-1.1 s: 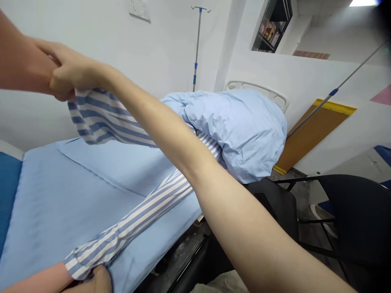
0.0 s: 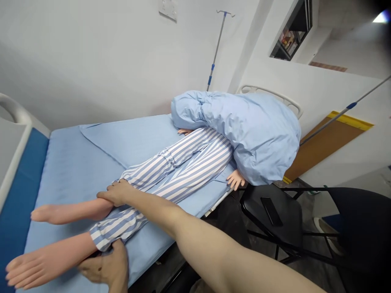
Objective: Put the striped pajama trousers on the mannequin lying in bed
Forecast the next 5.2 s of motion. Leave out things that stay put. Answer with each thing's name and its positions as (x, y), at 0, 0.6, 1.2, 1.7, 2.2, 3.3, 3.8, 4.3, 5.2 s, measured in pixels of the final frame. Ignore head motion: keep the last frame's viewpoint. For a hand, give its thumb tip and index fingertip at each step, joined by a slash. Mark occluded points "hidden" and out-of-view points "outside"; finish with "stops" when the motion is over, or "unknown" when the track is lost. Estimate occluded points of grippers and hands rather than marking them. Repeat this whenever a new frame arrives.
mannequin's right leg in striped pajamas: (160, 164) (167, 133) (150, 116) (158, 157) (165, 162) stops
mannequin's left leg in striped pajamas: (174, 189) (174, 189) (174, 189) (174, 189) (174, 189) (177, 174) (144, 131) (175, 188) (179, 180)
right hand: (108, 199)/(103, 199) (101, 147)/(71, 134) (113, 85)/(85, 63) (101, 190)/(96, 183) (95, 206)/(90, 198) (64, 225)/(63, 197) (67, 68)/(54, 46) (94, 245)/(94, 225) (75, 237)/(76, 212)

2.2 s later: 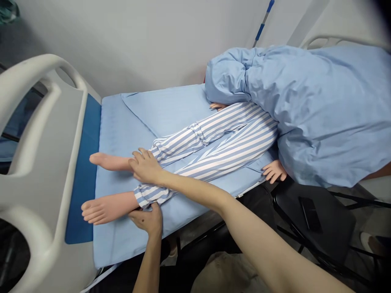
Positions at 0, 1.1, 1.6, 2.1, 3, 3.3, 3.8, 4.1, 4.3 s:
mannequin's left leg in striped pajamas: (199, 169) (211, 154) (181, 96) (204, 167) (211, 161) (196, 116) (216, 131) (205, 164) (203, 171)
left hand: (153, 200)/(138, 205) (113, 187)/(104, 181) unknown
right hand: (135, 170)/(132, 162) (111, 187)/(109, 161) outside (137, 201)/(136, 185) (122, 196)/(121, 175) outside/(92, 8) (79, 123)/(92, 91) (128, 195)/(127, 178) (142, 206)/(141, 192)

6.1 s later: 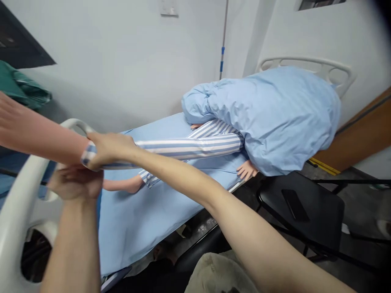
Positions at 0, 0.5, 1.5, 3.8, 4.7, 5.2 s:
mannequin's right leg in striped pajamas: (151, 177) (151, 177) (151, 177) (178, 149) stops
mannequin's left leg in striped pajamas: (180, 148) (184, 178) (189, 177) stops
right hand: (90, 162)/(90, 143) (135, 214)/(135, 201) (135, 224)/(137, 207) (179, 168)/(179, 169) unknown

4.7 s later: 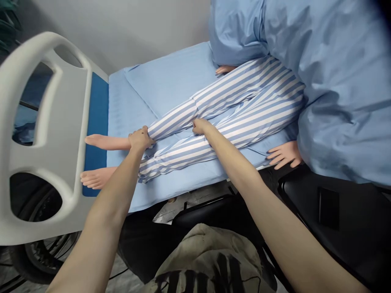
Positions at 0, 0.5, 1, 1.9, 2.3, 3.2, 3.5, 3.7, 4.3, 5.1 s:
mannequin's right leg in striped pajamas: (192, 110) (193, 106) (192, 87) (199, 57) (200, 58) (194, 105) (193, 102) (194, 93) (200, 57) (205, 42)
left hand: (154, 141)/(148, 132) (151, 139)/(145, 130) (153, 138)/(147, 130) (168, 128)/(159, 120) (167, 129)/(158, 121) (149, 141)/(148, 133) (151, 141)/(148, 134) (154, 139)/(149, 132) (170, 129)/(160, 120) (175, 122)/(163, 114)

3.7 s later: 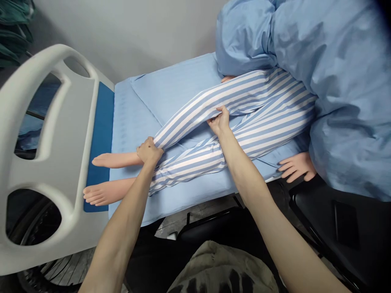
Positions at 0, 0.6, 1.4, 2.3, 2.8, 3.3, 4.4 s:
mannequin's right leg in striped pajamas: (203, 104) (211, 70) (217, 57) (198, 116) (202, 96) (209, 70) (214, 56)
left hand: (160, 150)/(155, 142) (177, 139)/(166, 130) (182, 132)/(170, 124) (157, 146)/(153, 141) (162, 142)/(153, 135) (174, 137)/(162, 129) (180, 134)/(169, 125)
right hand: (217, 107)/(215, 108) (230, 99)/(223, 95) (217, 102)/(213, 97) (206, 115)/(207, 116) (219, 105)/(214, 105) (230, 97)/(223, 90) (229, 97)/(223, 88)

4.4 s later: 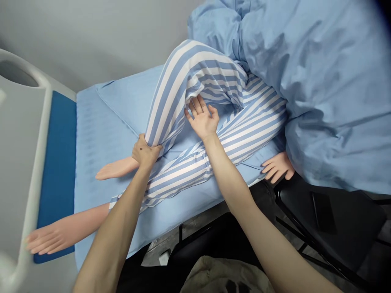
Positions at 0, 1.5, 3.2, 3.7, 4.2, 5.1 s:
mannequin's right leg in striped pajamas: (186, 63) hidden (183, 127) stops
mannequin's left leg in striped pajamas: (195, 165) (195, 165) (200, 159) (199, 149) (205, 136) (220, 138)
left hand: (161, 145)/(147, 137) (126, 181)/(123, 168) unknown

